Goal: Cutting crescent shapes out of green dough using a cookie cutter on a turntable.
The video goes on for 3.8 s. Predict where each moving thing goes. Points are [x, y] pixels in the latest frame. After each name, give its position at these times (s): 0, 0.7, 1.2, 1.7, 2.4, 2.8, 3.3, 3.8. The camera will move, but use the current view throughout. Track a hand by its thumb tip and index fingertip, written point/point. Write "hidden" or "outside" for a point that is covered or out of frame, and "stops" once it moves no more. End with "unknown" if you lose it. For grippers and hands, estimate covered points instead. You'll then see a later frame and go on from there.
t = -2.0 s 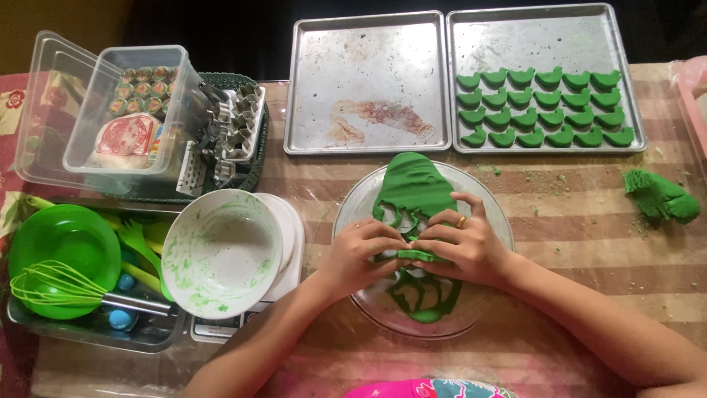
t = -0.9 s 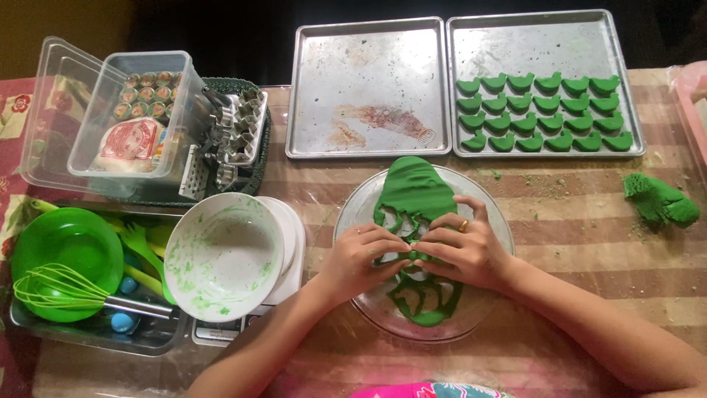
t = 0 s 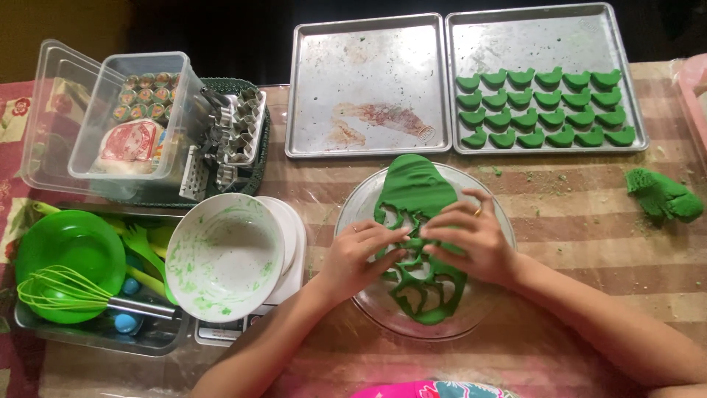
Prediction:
green crescent dough piece: [425, 244] [612, 44] [604, 58] [609, 59] [600, 61] [591, 64] stops
left hand: [405, 248]/[412, 236] [403, 250]/[405, 237] [402, 249]/[406, 239] [400, 250]/[405, 244] [407, 251]/[408, 233] [405, 263]/[408, 243] [405, 253]/[408, 242] [403, 250]/[406, 248]
right hand: [424, 247]/[421, 238] [625, 35]/[645, 14] [607, 60]/[616, 36] [597, 61]/[599, 44] [537, 67]/[546, 47] [412, 276]/[410, 240] [422, 248]/[418, 238] [423, 250]/[421, 251]

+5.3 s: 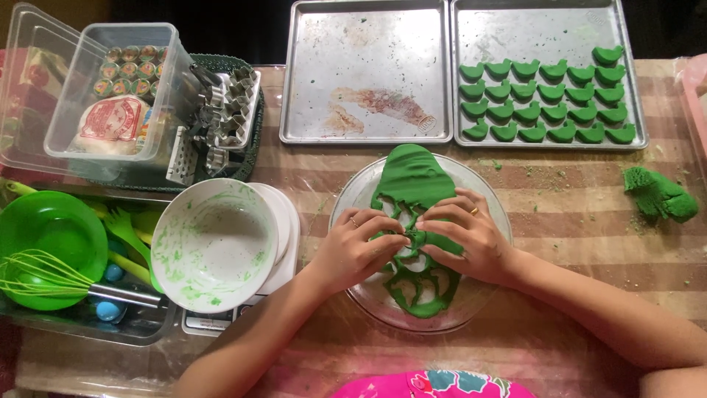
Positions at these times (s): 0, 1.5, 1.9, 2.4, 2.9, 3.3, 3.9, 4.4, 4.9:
small metal cookie cutter: [413, 238] [439, 221] [433, 232] [454, 203] [447, 208] [445, 210] [443, 213] stops
left hand: [398, 241]/[403, 243] [408, 250]/[418, 239] [409, 254]/[415, 240] [424, 260]/[427, 225] [422, 262]/[426, 222] [421, 262]/[421, 225] stops
right hand: [421, 245]/[419, 227] [440, 223]/[428, 221] [432, 240]/[423, 217] [450, 217]/[451, 187] [444, 221]/[442, 193] [443, 223]/[442, 196] [441, 225]/[440, 202] stops

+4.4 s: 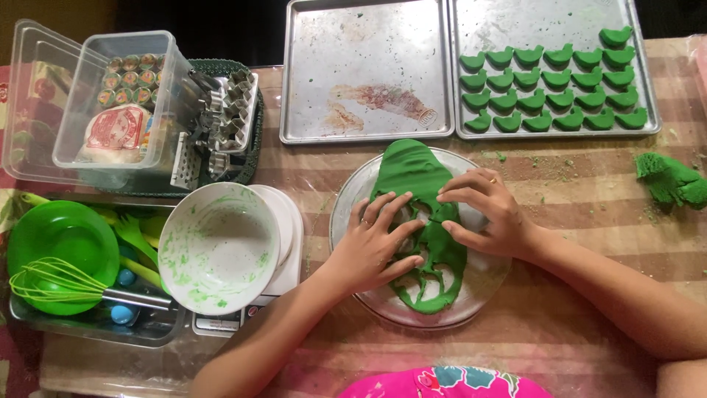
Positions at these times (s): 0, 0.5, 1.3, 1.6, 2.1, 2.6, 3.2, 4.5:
small metal cookie cutter: [444, 211] [443, 212] [443, 214] [443, 214] [444, 226] stops
left hand: [423, 260]/[422, 222] [422, 260]/[421, 224] [421, 259]/[420, 223] [422, 260]/[419, 222] [423, 260]/[418, 219] [418, 248]/[413, 235] [419, 253]/[423, 243] [419, 257]/[427, 241]
right hand: [443, 223]/[441, 201] [442, 224]/[439, 201] [442, 225]/[439, 201] [441, 226]/[438, 202] [443, 240]/[437, 212] [435, 240]/[434, 217] [435, 240]/[433, 214] [434, 238]/[438, 219]

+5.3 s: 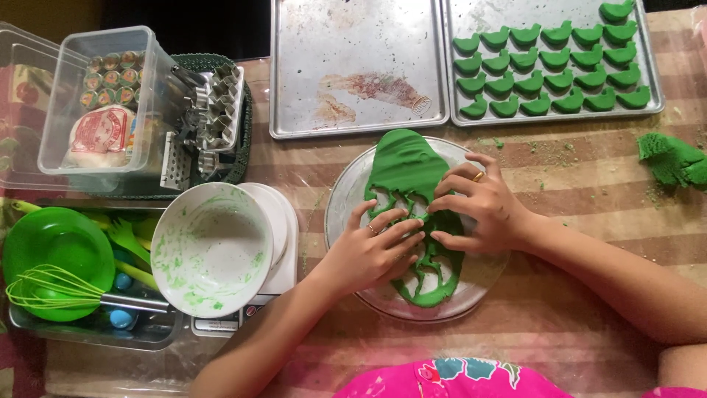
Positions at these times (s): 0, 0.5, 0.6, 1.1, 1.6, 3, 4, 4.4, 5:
left hand: [416, 251]/[419, 237] [415, 252]/[419, 238] [416, 251]/[419, 237] [417, 251]/[419, 238] [416, 251]/[418, 238] [416, 252]/[418, 239] [410, 247]/[405, 239] [410, 243]/[410, 234] [414, 247]/[418, 233]

